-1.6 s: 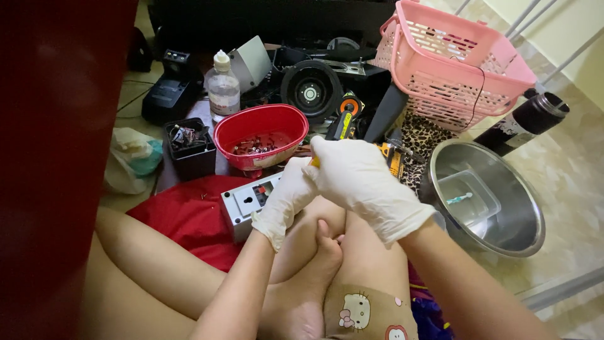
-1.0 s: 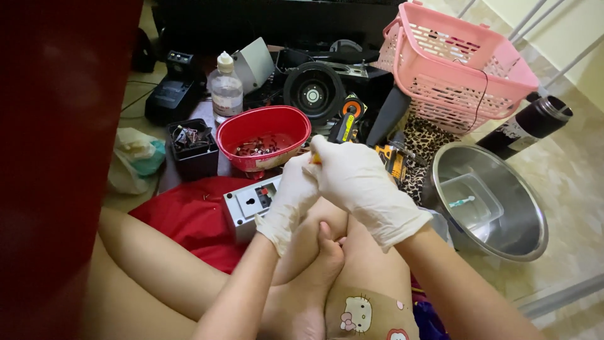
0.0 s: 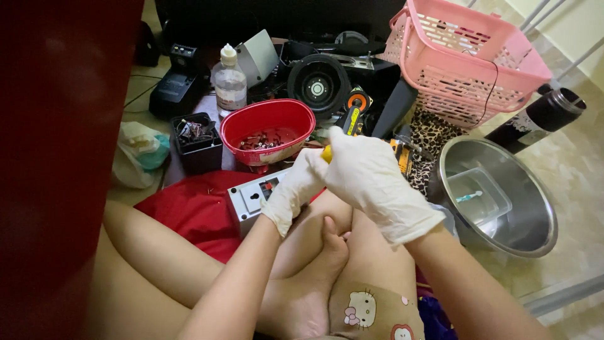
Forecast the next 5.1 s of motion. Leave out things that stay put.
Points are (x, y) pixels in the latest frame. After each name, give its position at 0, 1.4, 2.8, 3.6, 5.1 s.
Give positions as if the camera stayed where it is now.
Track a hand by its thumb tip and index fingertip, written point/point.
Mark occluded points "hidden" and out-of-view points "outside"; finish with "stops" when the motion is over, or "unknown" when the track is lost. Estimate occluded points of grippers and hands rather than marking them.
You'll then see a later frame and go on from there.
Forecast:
yellow and red screwdriver: (327, 154) (310, 156) (320, 164) (322, 166) hidden
left hand: (335, 144)/(331, 146) (314, 149)/(311, 158) (298, 133)/(306, 143) (318, 149)/(316, 151) (307, 158)/(312, 138)
right hand: (322, 163)/(339, 146) (309, 165)/(314, 149) (314, 172)/(329, 156) (317, 172)/(324, 162) (310, 159)/(327, 164)

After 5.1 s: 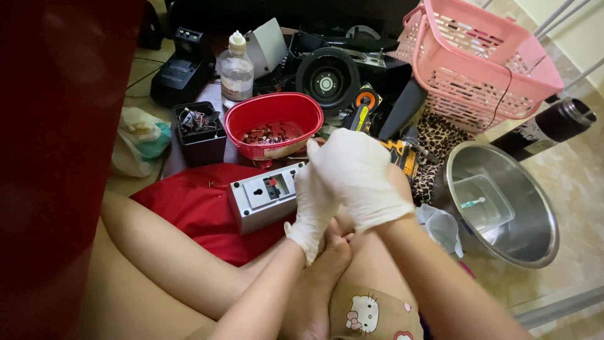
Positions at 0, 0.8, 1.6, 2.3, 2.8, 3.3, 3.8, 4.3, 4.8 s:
yellow and red screwdriver: hidden hidden (329, 149) (318, 158) (321, 159) (323, 149) (331, 150) (326, 154) (322, 157)
left hand: (318, 153)/(325, 133) (337, 159)/(327, 149) (310, 152)/(331, 150) (341, 169)/(335, 156) (336, 159)/(330, 141) (324, 149)/(331, 146) (321, 136)/(325, 136) (332, 155)/(323, 147) (325, 141)/(337, 139)
right hand: (321, 154)/(338, 160) (317, 161)/(333, 159) (312, 155)/(329, 151) (318, 154)/(334, 144) (317, 168)/(329, 153) (319, 158)/(336, 149) (321, 157)/(339, 146) (324, 163)/(332, 160) (319, 144)/(337, 151)

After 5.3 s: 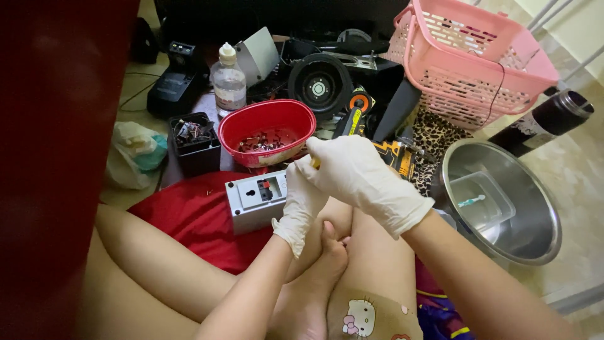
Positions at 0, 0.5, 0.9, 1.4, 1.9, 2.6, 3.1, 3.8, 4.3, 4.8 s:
silver speaker box with black grille: (265, 199) (261, 195) (255, 194) (255, 197) (253, 199) (255, 196) (271, 200) (297, 205) (297, 206) (303, 205)
yellow and red screwdriver: (316, 163) (317, 176) (310, 175) (307, 182) (320, 160) (322, 160) (323, 161) (337, 170) stops
left hand: (328, 138)/(324, 136) (318, 159)/(299, 144) (317, 184)/(296, 154) (314, 207)/(300, 167) (314, 210)/(302, 174) (315, 205)/(304, 173) (323, 187)/(316, 176) (320, 195)/(308, 190) (281, 184)/(272, 167) (311, 182)/(298, 171)
right hand: (310, 170)/(320, 156) (310, 160)/(330, 151) (283, 161)/(290, 173) (317, 126)/(319, 162) (293, 176)/(313, 185) (309, 130)/(303, 160) (302, 172)/(308, 167) (323, 179)/(329, 170) (328, 175)/(330, 162) (326, 174)/(328, 160)

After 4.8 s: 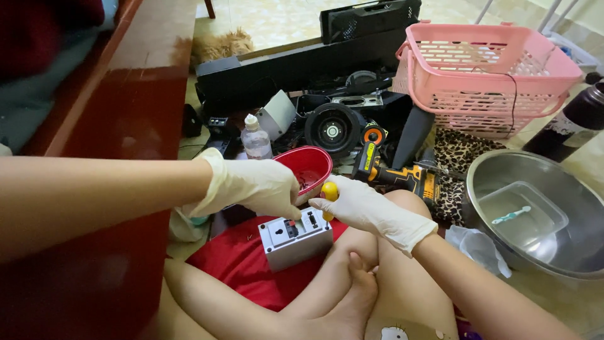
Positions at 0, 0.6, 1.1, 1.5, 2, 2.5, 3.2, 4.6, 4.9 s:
silver speaker box with black grille: (295, 239) (293, 239) (293, 240) (293, 246) (293, 234) (298, 228) (295, 231) (277, 229) (272, 240)
yellow and red screwdriver: (329, 197) (325, 199) (324, 196) (319, 204) (314, 198) (315, 197) hidden (340, 192) (332, 194)
left hand: (296, 217)/(290, 207) (283, 226)/(273, 221) (297, 223)/(294, 208) (330, 237)/(316, 220) (324, 228)/(313, 206) (296, 245)/(290, 205) (289, 251)/(289, 209) (282, 212)/(269, 212) (261, 219)/(257, 225)
right hand: (315, 205)/(318, 191) (312, 208)/(320, 200) (307, 204)/(332, 203) (317, 216)/(320, 197) (308, 207)/(317, 193) (306, 206)/(316, 190) (312, 220)/(307, 202) (325, 195)/(327, 183) (292, 225)/(294, 206)

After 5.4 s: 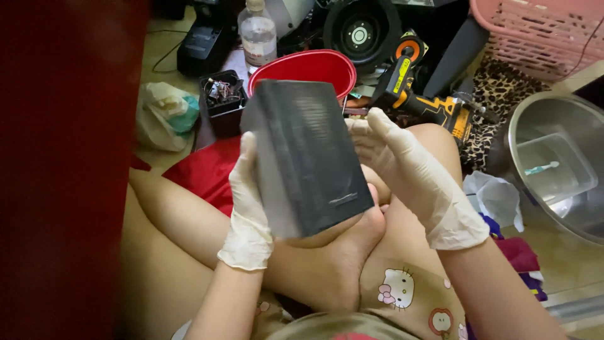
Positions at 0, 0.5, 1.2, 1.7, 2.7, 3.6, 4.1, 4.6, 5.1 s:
silver speaker box with black grille: (304, 158) (201, 194) (232, 180) (293, 182) (288, 170) (287, 170) (285, 170) (279, 174) (277, 170)
yellow and red screwdriver: (352, 131) (334, 133) stops
small piece of sandpaper: hidden (361, 121) (361, 121) (362, 121) (363, 121) (312, 156) (280, 178) (278, 174) (275, 170)
left hand: (247, 141)/(276, 135) (244, 159)/(273, 148) (215, 163)/(236, 154) (264, 161)/(273, 168) (271, 139)/(268, 162) (248, 155)/(242, 142) (235, 155)/(258, 149) (237, 155)/(259, 148) (240, 154)/(258, 146)
right hand: (376, 116)/(336, 130) (348, 157)/(335, 164) (259, 151)/(262, 157) (356, 145)/(353, 129) (359, 118)/(354, 107) (280, 227)/(284, 178) (284, 227)/(283, 179) (265, 184)/(264, 145) (266, 182)/(270, 154)

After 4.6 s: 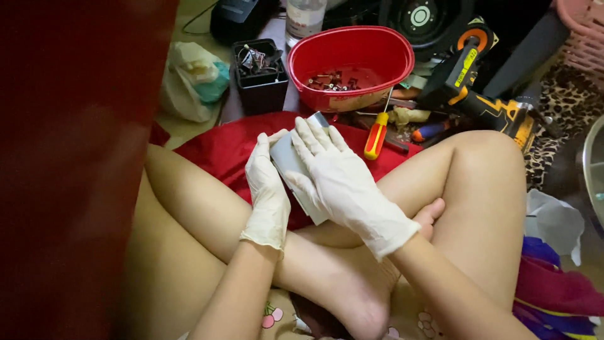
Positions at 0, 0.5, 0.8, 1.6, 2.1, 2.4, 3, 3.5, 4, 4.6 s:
silver speaker box with black grille: (302, 166) (301, 162) (306, 156) (310, 156) (307, 159) (310, 155) (312, 153) (312, 155) (307, 163) (322, 165)
small piece of sandpaper: (315, 167) (312, 162) (310, 158) (328, 156) (311, 132) (318, 137) (325, 149) (325, 147) (303, 123) (305, 112)
left hand: (259, 139)/(284, 134) (263, 139)/(284, 132) (269, 139)/(281, 132) (267, 128)/(278, 126) (270, 130)/(280, 128) stops
right hand: (290, 176)/(294, 132) (292, 174)/(300, 142) (301, 190)/(309, 155) (320, 202)/(323, 157) (304, 175)/(308, 135) (312, 177)/(313, 144) (318, 180)/(318, 153) (318, 185)/(320, 151) (290, 154)/(295, 126) (289, 124)/(297, 107)

